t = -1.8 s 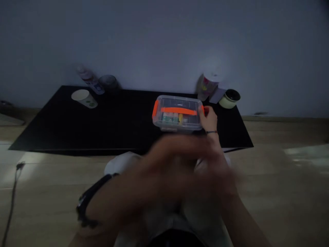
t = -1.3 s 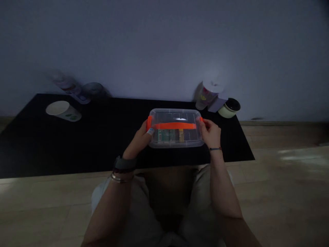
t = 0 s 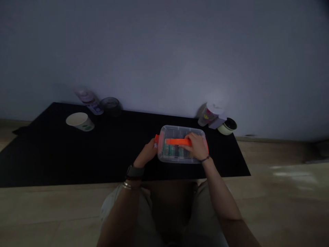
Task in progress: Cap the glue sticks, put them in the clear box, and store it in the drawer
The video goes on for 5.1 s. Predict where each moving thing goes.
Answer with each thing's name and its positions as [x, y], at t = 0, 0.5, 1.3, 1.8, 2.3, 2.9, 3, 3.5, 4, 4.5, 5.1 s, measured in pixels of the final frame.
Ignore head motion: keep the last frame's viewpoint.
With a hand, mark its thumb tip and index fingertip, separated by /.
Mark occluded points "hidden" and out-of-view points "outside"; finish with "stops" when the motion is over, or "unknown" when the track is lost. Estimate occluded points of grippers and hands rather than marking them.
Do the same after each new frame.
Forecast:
clear plastic box with orange latches: [182, 148] [178, 142] [168, 135] [167, 134] [151, 130] [149, 132] stops
clear lid with orange handle: [182, 143] [227, 145] [215, 149] stops
green and white glue stick: [183, 150] [183, 150] [183, 150] [170, 139] [196, 140] [189, 154] [190, 151] [187, 154] [180, 161] [181, 156] [180, 150]
white glue stick cap: hidden [184, 141] [184, 141] [190, 136] [196, 130] [180, 146] [184, 141] [188, 147] hidden hidden [190, 148]
left hand: [158, 145]/[160, 143] [153, 142]/[155, 142] [144, 137]/[143, 135] [169, 151]/[168, 146] [155, 145]/[152, 143] [182, 149]/[184, 141] [183, 151]/[185, 142] [189, 157]/[185, 162] [181, 158]/[181, 170] [183, 165]/[181, 155] [179, 160]/[175, 147]
right hand: [178, 144]/[183, 142] [227, 136]/[229, 143] [184, 128]/[186, 128] [163, 121]/[170, 129] [195, 131]/[190, 131] [181, 152]/[177, 157] [186, 145]/[179, 152] [182, 146]/[188, 149] [207, 136]/[205, 140] [187, 141]/[189, 143] [175, 147]/[180, 149]

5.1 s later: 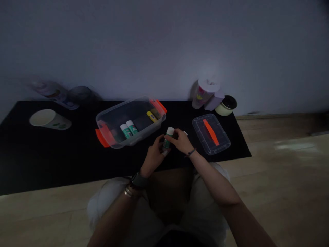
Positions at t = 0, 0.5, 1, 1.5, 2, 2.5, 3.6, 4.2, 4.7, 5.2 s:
green and white glue stick: [168, 140] [169, 139] [168, 137] [188, 129] [184, 129] stops
yellow glue stick: [152, 117] [152, 117] [152, 117] [152, 117] hidden hidden [163, 169] [161, 135] hidden hidden
green and white glue stick: [132, 128] [132, 128] [132, 128] [132, 128] [132, 128] [132, 128] [132, 128] [132, 128] [132, 128] [121, 127]
yellow glue stick cap: [149, 114] [149, 114] [149, 114] [149, 114] hidden hidden [225, 119] [191, 125] [190, 122] [190, 122]
white glue stick cap: [130, 123] [130, 123] [130, 123] [130, 123] [130, 123] [130, 123] [130, 123] [130, 123] [130, 123] [122, 101]
left hand: [170, 149]/[165, 136] [171, 149]/[164, 135] [168, 146]/[159, 132] [170, 148]/[169, 140] [164, 146]/[164, 137] [160, 142]/[157, 131] [170, 151]/[174, 167] [161, 140]/[160, 134] [160, 136]/[163, 131] [158, 133]/[160, 128]
right hand: [163, 136]/[171, 138] [165, 134]/[173, 137] [165, 133]/[171, 134] [184, 126]/[191, 127] [143, 112]/[143, 110] unknown

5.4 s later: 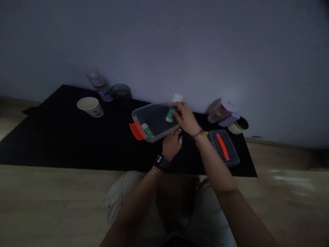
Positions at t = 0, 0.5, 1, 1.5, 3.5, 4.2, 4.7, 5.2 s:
green and white glue stick: [173, 109] [189, 148] [189, 172] [185, 151] [196, 142] stops
green and white glue stick: [148, 131] [148, 131] [148, 131] [148, 131] [186, 121] [189, 156] [191, 166] [185, 154]
white glue stick cap: [177, 98] [196, 141] [235, 131] hidden hidden [178, 143] stops
white glue stick cap: [144, 126] [144, 126] [144, 126] [144, 126] [192, 111] [197, 147] [217, 133] [193, 141]
left hand: [181, 138]/[182, 132] [192, 147]/[190, 153] [196, 158]/[195, 176] [187, 146]/[187, 152] [180, 142]/[181, 137] [196, 153]/[192, 159] [195, 160]/[194, 169] [186, 151]/[185, 150]
right hand: [173, 113]/[169, 108] [191, 137]/[191, 133] [226, 123]/[218, 126] [185, 135]/[185, 135] [185, 128]/[191, 112] [191, 144]/[194, 147] [213, 128]/[211, 131] [188, 136]/[188, 137]

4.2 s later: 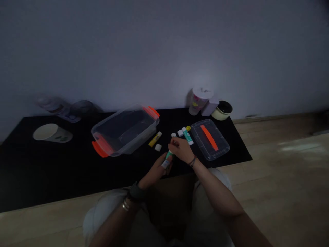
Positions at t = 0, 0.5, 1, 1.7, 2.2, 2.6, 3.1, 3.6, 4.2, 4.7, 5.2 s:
green and white glue stick: [168, 158] [169, 170] [166, 157] [166, 151] [166, 146] [168, 148] [168, 148] [168, 148] [168, 148] [166, 143] [170, 138]
white glue stick cap: [172, 148] [193, 127] [170, 141] stops
left hand: [172, 155]/[173, 161] [171, 163]/[175, 171] [166, 153]/[168, 152] [162, 154]/[166, 156] [161, 159]/[161, 152] outside/[167, 246] [106, 133]/[121, 162] [143, 140]/[145, 159] [143, 139]/[147, 157] [157, 134]/[156, 145] [161, 136]/[164, 141]
right hand: [169, 145]/[172, 147] [190, 122]/[190, 124] [167, 136]/[168, 137] [164, 155]/[170, 152] [165, 153]/[169, 154] unknown

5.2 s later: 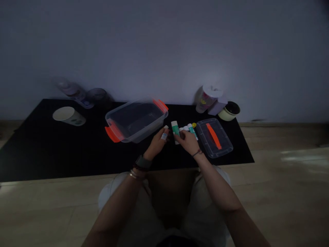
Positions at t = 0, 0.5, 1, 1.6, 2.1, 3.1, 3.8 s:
green and white glue stick: [176, 132] [166, 136] [169, 138] [171, 142] [174, 141] [173, 141] [171, 139]
left hand: [168, 129]/[170, 134] [172, 132]/[170, 134] [173, 133]/[174, 135] [175, 135]/[176, 141] [178, 141]/[175, 146] [178, 141]/[175, 142] [175, 139]/[175, 139]
right hand: [173, 136]/[177, 139] [178, 131]/[177, 126] [178, 126]/[179, 126] [173, 130]/[179, 131] [177, 129]/[178, 138] [176, 127]/[179, 133] [174, 131]/[172, 131]

